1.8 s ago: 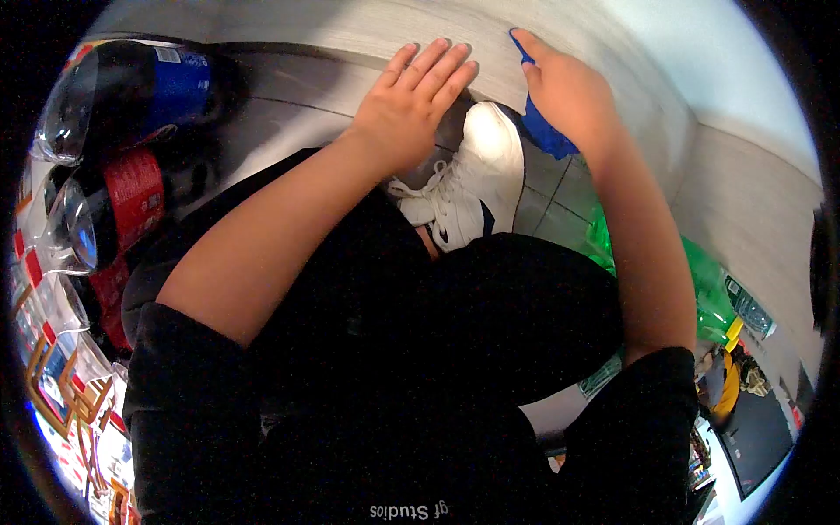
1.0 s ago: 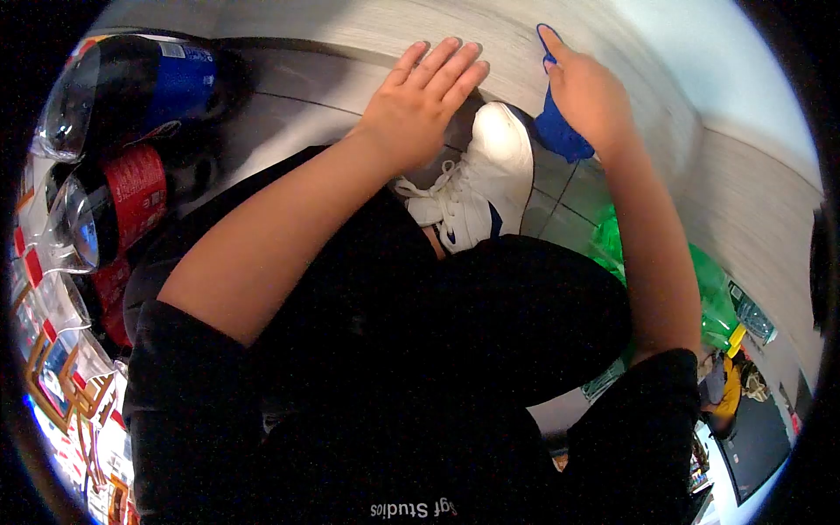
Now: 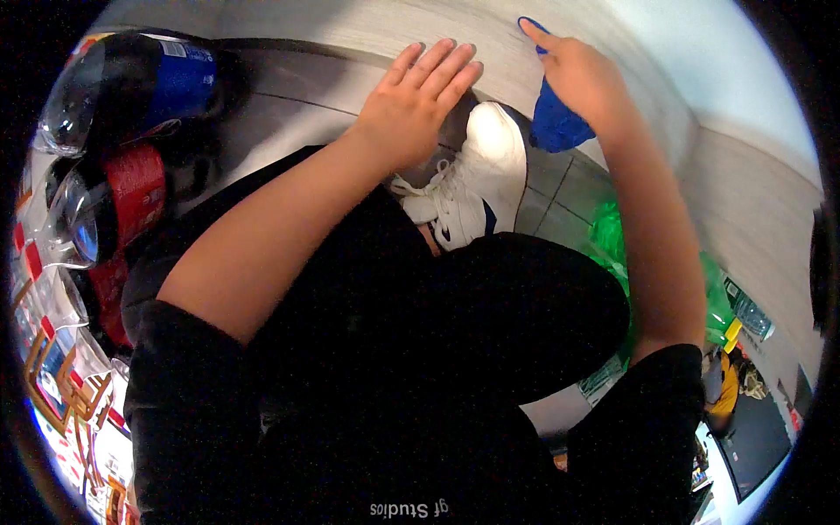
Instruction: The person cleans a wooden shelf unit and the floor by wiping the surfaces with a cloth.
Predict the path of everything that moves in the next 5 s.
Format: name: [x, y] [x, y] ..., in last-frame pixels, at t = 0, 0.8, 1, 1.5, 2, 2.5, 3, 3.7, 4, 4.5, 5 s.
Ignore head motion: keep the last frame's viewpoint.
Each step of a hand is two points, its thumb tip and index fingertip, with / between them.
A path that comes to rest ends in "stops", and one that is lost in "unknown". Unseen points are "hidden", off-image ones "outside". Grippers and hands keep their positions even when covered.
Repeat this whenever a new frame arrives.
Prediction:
blue cleaning cloth: [555, 121] [551, 120] [546, 150] [542, 155] [543, 152] [543, 144] [543, 142] [539, 154] [540, 160] [537, 161] [536, 151]
right hand: [551, 57]/[525, 25] [547, 56]/[525, 30] [538, 101]/[510, 72] [539, 102]/[513, 71] [545, 100]/[524, 70] [539, 88]/[521, 56] [544, 89]/[523, 57] [532, 99]/[511, 68] [534, 107]/[513, 74] [539, 112]/[515, 76] [526, 89]/[499, 52]

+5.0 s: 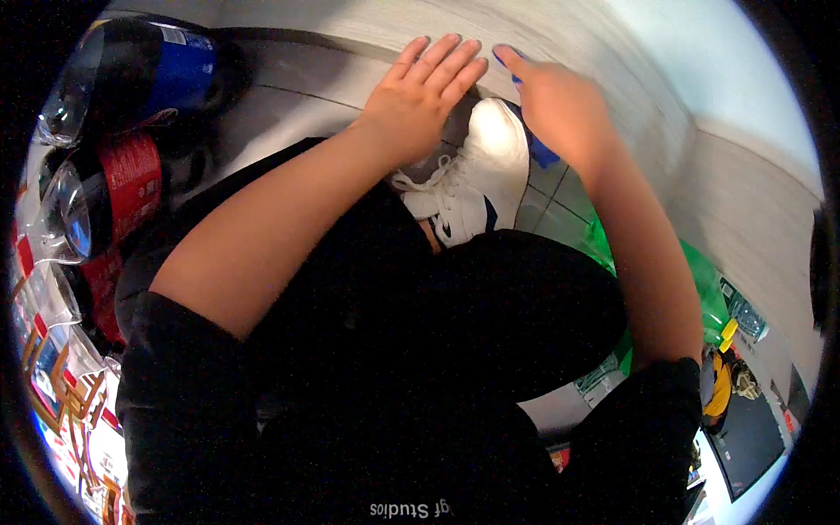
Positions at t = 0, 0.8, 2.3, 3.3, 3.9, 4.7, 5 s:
blue cleaning cloth: [538, 148] [552, 109] [553, 107] [550, 110] [551, 100] [557, 82] [556, 105]
right hand: [530, 87]/[504, 49] [561, 48]/[551, 18] [558, 44]/[552, 17] [552, 49]/[547, 23] [556, 38]/[548, 9] [557, 12]/outside [557, 46]/[551, 20]

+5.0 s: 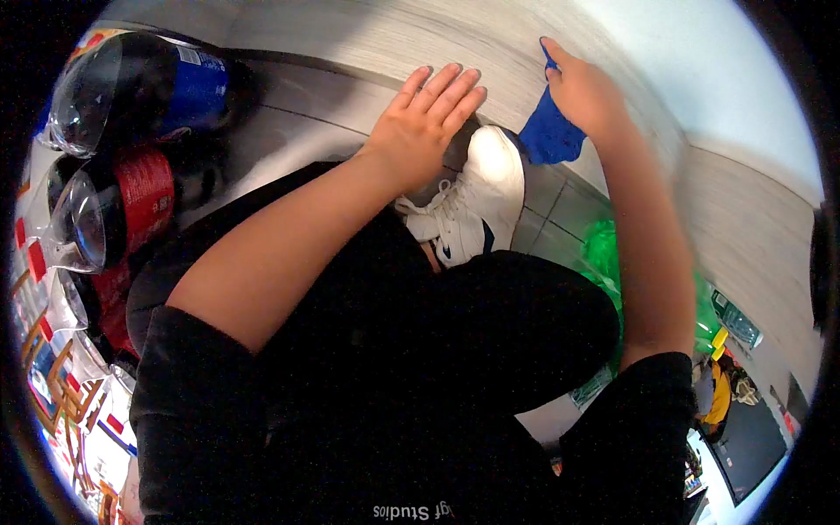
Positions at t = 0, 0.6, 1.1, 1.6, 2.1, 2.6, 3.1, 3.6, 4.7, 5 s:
blue cleaning cloth: [550, 131] [549, 103] [546, 169] [534, 110] [543, 146] [592, 142] [590, 88] [595, 71] [638, 125] [641, 118]
right hand: [551, 74]/[546, 48] [551, 39]/[545, 12] [539, 120]/[521, 83] [512, 38]/[495, 9] [531, 95]/[508, 63] [610, 105]/[640, 108] [488, 49]/[526, 15] [544, 84]/[562, 51] [602, 123]/[628, 104] [615, 105]/[639, 94]

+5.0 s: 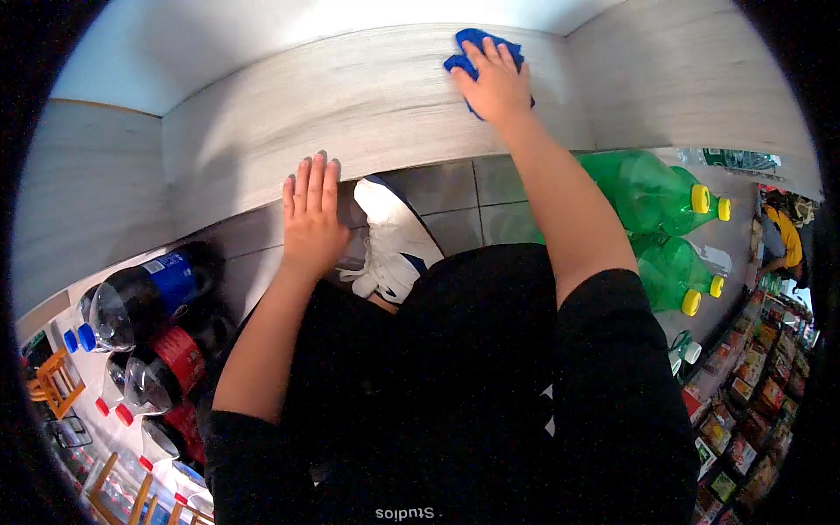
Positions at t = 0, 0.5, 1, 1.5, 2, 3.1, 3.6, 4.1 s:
blue cleaning cloth: [486, 58] [550, 53] [564, 95] [488, 107] [444, 118] [533, 114] [550, 106] [515, 91]
right hand: [454, 71]/[468, 40] [524, 44]/[549, 35] [541, 79]/[575, 93] [442, 98]/[490, 90] [380, 115]/[427, 88] [509, 84]/[550, 94] [517, 81]/[559, 87] [465, 85]/[510, 68]

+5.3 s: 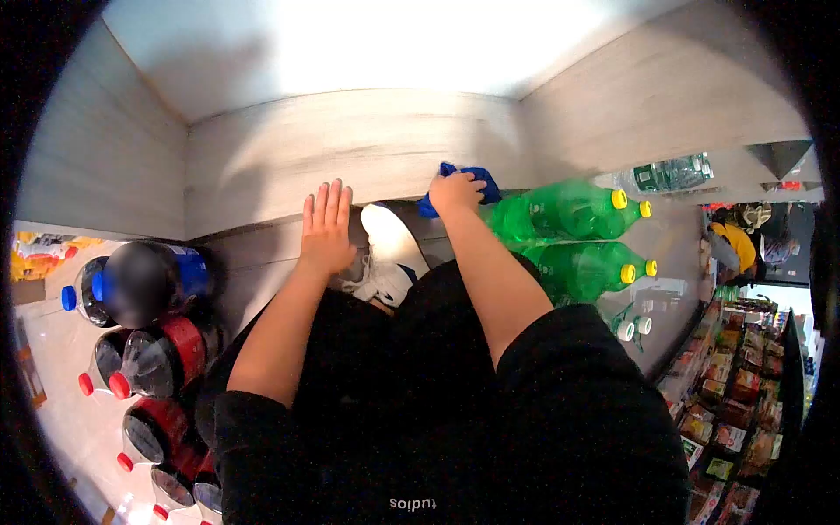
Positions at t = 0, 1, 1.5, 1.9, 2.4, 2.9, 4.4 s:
blue cleaning cloth: [467, 184] [465, 209] [459, 191] [459, 191] [493, 180] stops
left hand: [348, 241]/[344, 186] [348, 242]/[344, 187] [377, 231]/[384, 192] [447, 199]/[451, 171] [490, 194]/[504, 186] stops
right hand: [438, 178]/[474, 174] [462, 173]/[480, 177] [417, 167]/[433, 173] [419, 180]/[429, 165] [418, 229]/[418, 211] [416, 239]/[413, 222] [413, 245]/[408, 232]

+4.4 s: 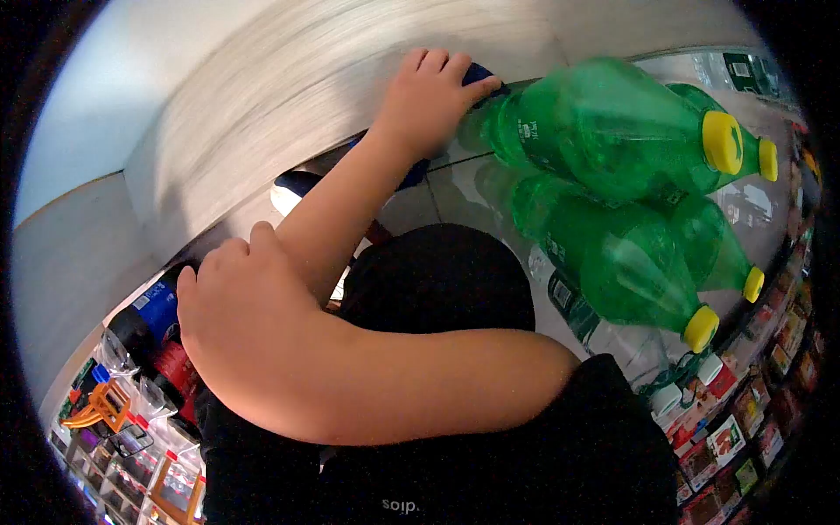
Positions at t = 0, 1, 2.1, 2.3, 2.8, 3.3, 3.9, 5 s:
blue cleaning cloth: [474, 77] [471, 79] [461, 83] [485, 75] [489, 74] [480, 75] [346, 93] [408, 81]
left hand: [460, 95]/[487, 83] [459, 94]/[489, 82] [451, 98]/[477, 85] [471, 90]/[496, 72] [474, 90]/[495, 71] [471, 97]/[491, 73] [270, 52]/[285, 22] [408, 86]/[407, 62]
right hand: [220, 326]/[225, 294] [221, 313]/[226, 277] [210, 317]/[212, 283] [209, 321]/[208, 282] [211, 316]/[209, 285] [219, 308]/[219, 276] [209, 343]/[212, 306] [206, 373]/[188, 317]

